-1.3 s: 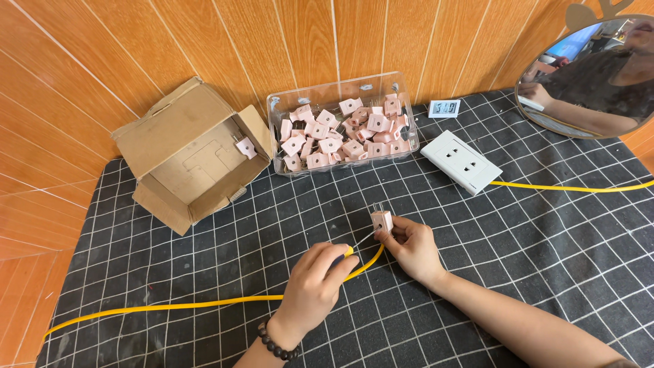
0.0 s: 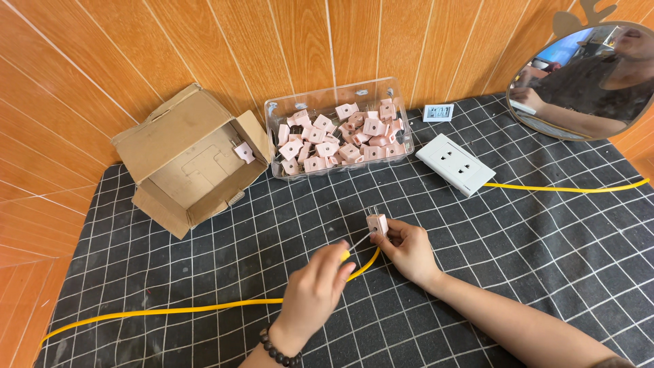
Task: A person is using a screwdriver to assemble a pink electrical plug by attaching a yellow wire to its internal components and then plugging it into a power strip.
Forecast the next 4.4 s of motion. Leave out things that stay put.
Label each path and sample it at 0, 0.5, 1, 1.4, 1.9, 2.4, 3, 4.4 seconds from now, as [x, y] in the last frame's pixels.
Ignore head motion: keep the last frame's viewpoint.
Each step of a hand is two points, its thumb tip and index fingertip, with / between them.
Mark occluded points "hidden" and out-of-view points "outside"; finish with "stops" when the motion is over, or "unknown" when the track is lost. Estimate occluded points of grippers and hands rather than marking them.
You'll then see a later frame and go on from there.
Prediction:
yellow and blue screwdriver: [346, 255] [342, 253] [341, 253] [345, 254] [341, 243] [298, 231] [293, 230] [293, 230]
pink plug with yellow wire: [377, 224] [378, 224] [379, 224] [380, 223] [380, 221] [379, 226] [384, 248] [341, 259]
white power strip: [455, 165] [455, 165] [455, 165] [455, 165] [455, 165] [455, 165] [455, 165] [362, 256]
left hand: [349, 267]/[344, 244] [346, 263]/[338, 241] [346, 263]/[340, 242] [338, 266]/[354, 258] [337, 259]/[342, 246] [301, 237]/[305, 224] [367, 275]/[361, 248] [356, 262]/[347, 252]
right hand: [373, 235]/[371, 225] [373, 236]/[371, 225] [375, 235]/[373, 223] [375, 235]/[373, 224] [376, 234]/[373, 221] [377, 231]/[367, 215] [382, 257]/[369, 234] [369, 285]/[356, 235]

